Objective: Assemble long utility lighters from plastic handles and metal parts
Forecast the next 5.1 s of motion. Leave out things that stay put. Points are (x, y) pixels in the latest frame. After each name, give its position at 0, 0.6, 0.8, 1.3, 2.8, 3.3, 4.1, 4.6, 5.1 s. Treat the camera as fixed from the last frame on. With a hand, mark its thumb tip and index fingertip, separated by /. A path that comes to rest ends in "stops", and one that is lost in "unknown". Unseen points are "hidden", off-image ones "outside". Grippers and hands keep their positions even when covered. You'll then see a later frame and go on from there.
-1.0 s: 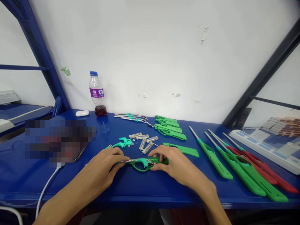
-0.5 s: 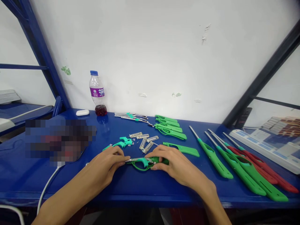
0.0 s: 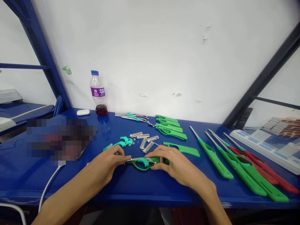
half-assembled green lighter with metal nozzle: (140, 162) (140, 162) (141, 163) (141, 164) (144, 167) (144, 166) stops
left hand: (118, 159)/(133, 160) (123, 160)/(133, 160) (133, 160)/(140, 154) (137, 158)/(141, 162) (145, 174)/(147, 168) (143, 171)/(145, 166) (128, 159)/(133, 155) (130, 158)/(138, 153) (137, 161)/(143, 162)
right hand: (151, 167)/(145, 159) (151, 168)/(144, 159) (151, 167)/(145, 158) (150, 171)/(146, 162) (155, 165)/(156, 168) (155, 165)/(155, 167) (154, 164)/(154, 168) (163, 145)/(160, 144) (150, 161)/(149, 157)

